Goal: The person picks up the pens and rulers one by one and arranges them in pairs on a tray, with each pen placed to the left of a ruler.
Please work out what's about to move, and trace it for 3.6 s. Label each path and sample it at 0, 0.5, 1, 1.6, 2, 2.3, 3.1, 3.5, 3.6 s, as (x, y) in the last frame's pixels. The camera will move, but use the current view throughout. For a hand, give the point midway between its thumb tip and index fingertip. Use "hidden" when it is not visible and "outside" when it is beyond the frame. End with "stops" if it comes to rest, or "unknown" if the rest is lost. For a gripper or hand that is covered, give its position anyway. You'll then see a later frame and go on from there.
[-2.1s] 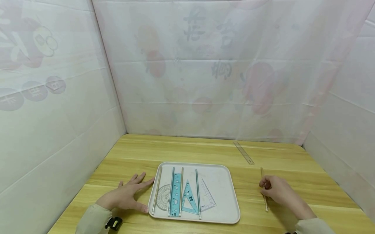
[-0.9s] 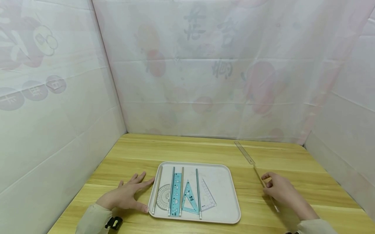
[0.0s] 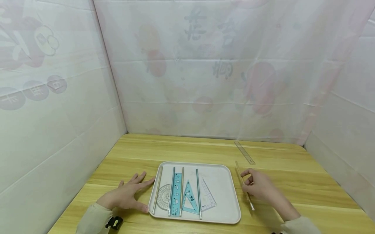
gold pencil: (244, 186) (231, 188) (222, 192) (216, 194) stops
right hand: (249, 183) (235, 186) (225, 191) (220, 193) (219, 193) (219, 193) (226, 183) (235, 176) (237, 173)

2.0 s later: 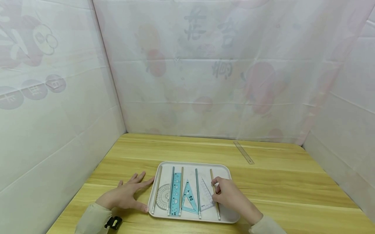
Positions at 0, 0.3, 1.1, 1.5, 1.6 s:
right hand: (219, 193) (218, 193) (225, 183) (234, 175) (236, 173)

